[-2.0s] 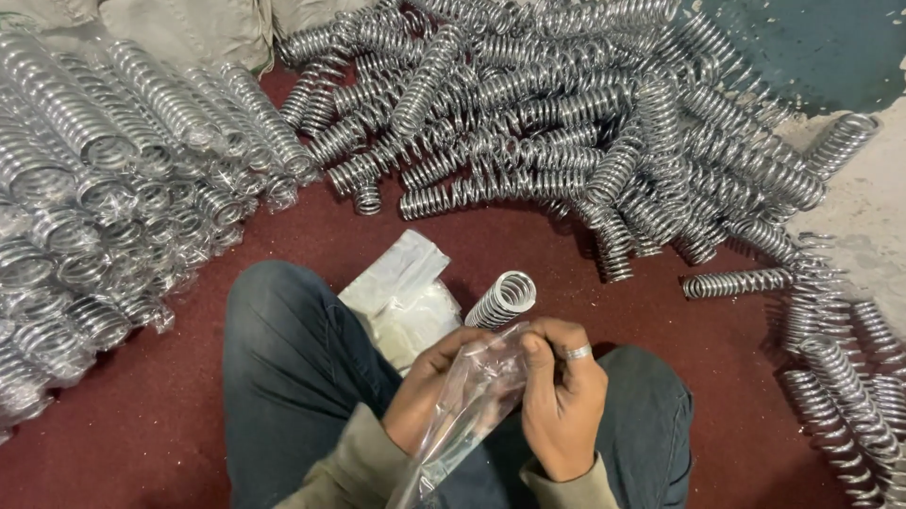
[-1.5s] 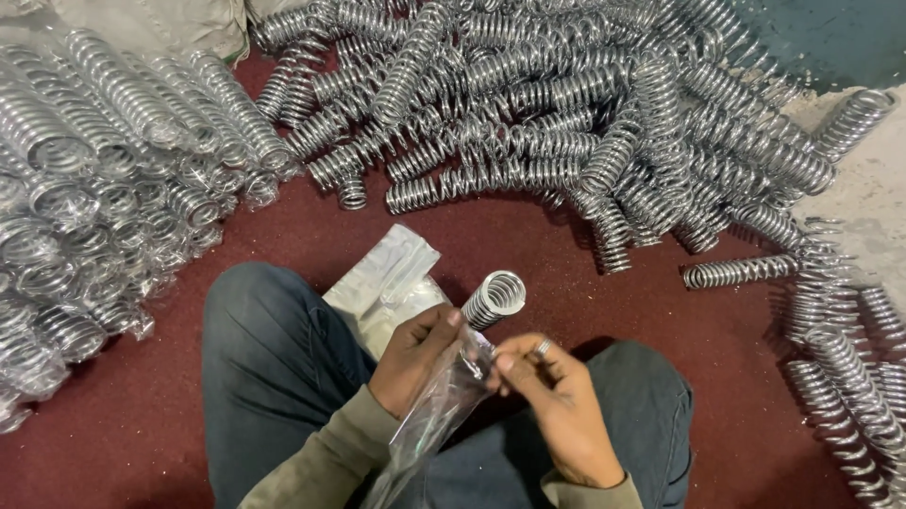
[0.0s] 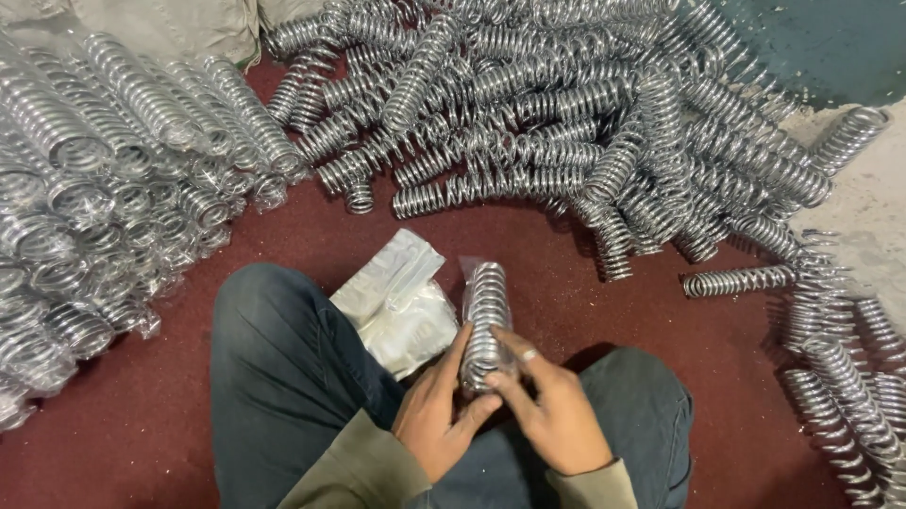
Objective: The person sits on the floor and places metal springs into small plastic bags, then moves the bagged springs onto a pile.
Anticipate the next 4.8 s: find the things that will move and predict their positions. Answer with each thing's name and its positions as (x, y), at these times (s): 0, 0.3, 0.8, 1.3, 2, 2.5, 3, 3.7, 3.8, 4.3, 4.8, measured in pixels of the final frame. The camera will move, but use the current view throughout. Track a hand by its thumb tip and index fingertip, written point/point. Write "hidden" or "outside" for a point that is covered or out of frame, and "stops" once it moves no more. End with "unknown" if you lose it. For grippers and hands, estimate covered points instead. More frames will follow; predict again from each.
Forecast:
chrome coil spring: (486, 325) (488, 371) (506, 416) (467, 386) (124, 188) outside outside hidden hidden hidden hidden
clear plastic bag: (486, 320) (495, 375) (516, 430) (468, 391) (112, 180) outside outside hidden hidden hidden hidden
chrome coil spring: (481, 188) (481, 188) (481, 188) (481, 188) (481, 188) (481, 188) (468, 208) (500, 319) stops
clear plastic bag: hidden hidden hidden hidden hidden hidden hidden (376, 257) (373, 251) (469, 425) (470, 449)
left hand: (498, 392)/(467, 324) (506, 392)/(492, 336) (536, 430)/(512, 358) (537, 420)/(527, 431) (238, 253)/(122, 184) unknown
right hand: (498, 376)/(499, 332) (548, 314)/(541, 301) (535, 369)/(540, 375) (530, 431)/(537, 410) (422, 421)/(431, 345) (508, 229)/(527, 203) (490, 209)/(504, 205) (499, 331)/(520, 330) (494, 339)/(517, 338) (546, 346)/(534, 349) (508, 395)/(508, 411)

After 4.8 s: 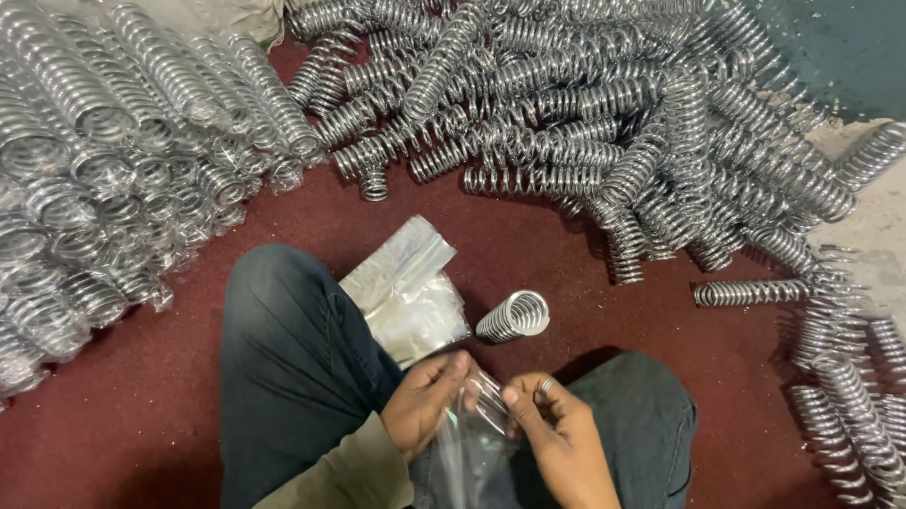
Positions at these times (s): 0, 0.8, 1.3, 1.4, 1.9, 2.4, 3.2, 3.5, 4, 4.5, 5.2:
chrome coil spring: (512, 317) (512, 317) (512, 324) (514, 300) (501, 378) (505, 398) (44, 57) (28, 75) hidden hidden hidden
clear plastic bag: (471, 438) (503, 304) (515, 313) (520, 286) (500, 379) (509, 394) (44, 57) (28, 75) hidden hidden hidden
chrome coil spring: (535, 180) (535, 180) (535, 180) (535, 180) (535, 180) (535, 180) (535, 180) (516, 192) (512, 319) (493, 317) (502, 316)
clear plastic bag: hidden hidden hidden hidden hidden hidden hidden hidden (378, 266) (410, 189) (475, 450)
left hand: (472, 361)/(477, 401) (484, 305)/(486, 299) (501, 349)/(493, 306) (506, 344)/(486, 310) (531, 376)/(539, 341) (493, 423)/(472, 376) (73, 60)/(66, 19) (344, 256)/(341, 245) (388, 250)/(370, 237) (375, 194)/(387, 181) (489, 409)/(492, 412)
right hand: (512, 388)/(510, 405) (520, 323)/(522, 321) (516, 356)/(516, 334) (500, 361)/(508, 328) (515, 372)/(508, 363) (524, 398)/(504, 375) (522, 234)/(539, 201) (532, 236)/(545, 204) (462, 351)/(486, 319) (464, 332)/(492, 304) (535, 390)/(551, 400)

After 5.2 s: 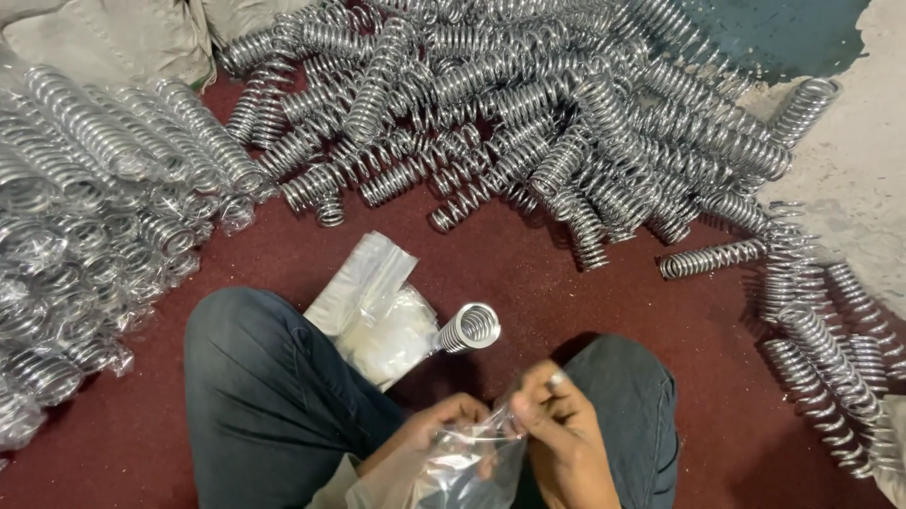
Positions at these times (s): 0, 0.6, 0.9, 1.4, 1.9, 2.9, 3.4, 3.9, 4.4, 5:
chrome coil spring: (469, 328) (469, 328) (469, 328) (469, 328) (474, 329) (177, 83) (76, 153) (40, 171) (30, 205) (30, 205)
clear plastic bag: (460, 464) (473, 325) (499, 316) (483, 329) (492, 318) (207, 107) (93, 165) (53, 179) (30, 205) (30, 205)
left hand: (470, 419)/(474, 421) (451, 300)/(453, 312) (445, 304)/(450, 316) (437, 325)/(439, 325) (433, 345)/(430, 322) (41, 314)/(29, 271) (73, 98)/(70, 110) outside outside outside
right hand: (510, 392)/(527, 399) (484, 312)/(472, 303) (491, 312)/(484, 306) (494, 331)/(495, 320) (482, 353)/(488, 331) (170, 167)/(226, 106) (84, 233)/(131, 229) (188, 238)/(185, 230) (102, 245)/(189, 219) (130, 250)/(153, 251)

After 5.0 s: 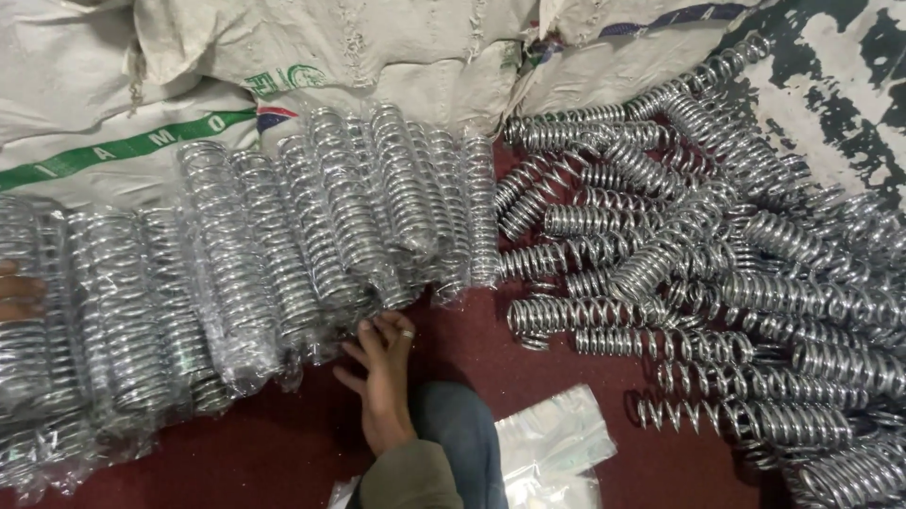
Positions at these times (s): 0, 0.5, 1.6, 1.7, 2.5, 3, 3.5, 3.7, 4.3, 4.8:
chrome coil spring: (580, 314) (580, 314) (580, 314) (580, 314) (580, 314) (580, 314) (580, 314) (580, 314) (590, 310) outside
left hand: (88, 295)/(135, 264) (479, 176)/(470, 162) (343, 246)/(307, 240) (328, 255)/(291, 247) (335, 265)/(360, 234) (460, 270)/(470, 236) (255, 329)/(289, 286) (272, 314)/(298, 281) (471, 406)/(469, 348) (510, 412)/(505, 400)
right hand: (374, 320)/(383, 315) (371, 301)/(417, 274) (333, 331)/(356, 278) (336, 336)/(362, 282) (385, 380)/(391, 351) (429, 429)/(424, 428) (425, 433)/(417, 431) (415, 437)/(406, 435) (507, 330)/(540, 296) outside

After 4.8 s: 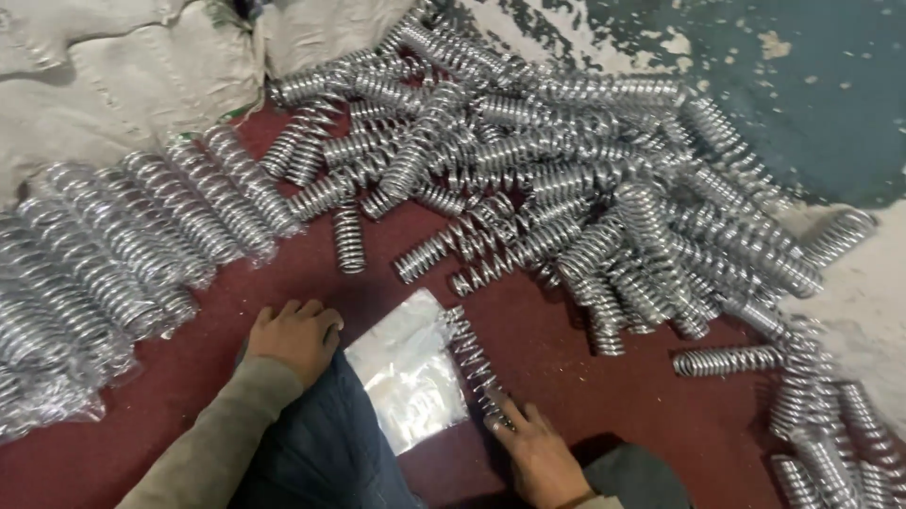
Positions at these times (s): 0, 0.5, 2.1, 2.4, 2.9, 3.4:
chrome coil spring: (474, 365) (491, 388) outside stops
clear plastic bag: hidden (382, 316) outside outside outside (451, 479)
left hand: (334, 330)/(333, 325) (362, 308)/(356, 307) outside/(898, 481) outside (474, 488)/(472, 502) (457, 406)/(459, 410)
right hand: (518, 450)/(484, 412) (478, 406)/(491, 378) outside outside outside (497, 407)/(487, 418)

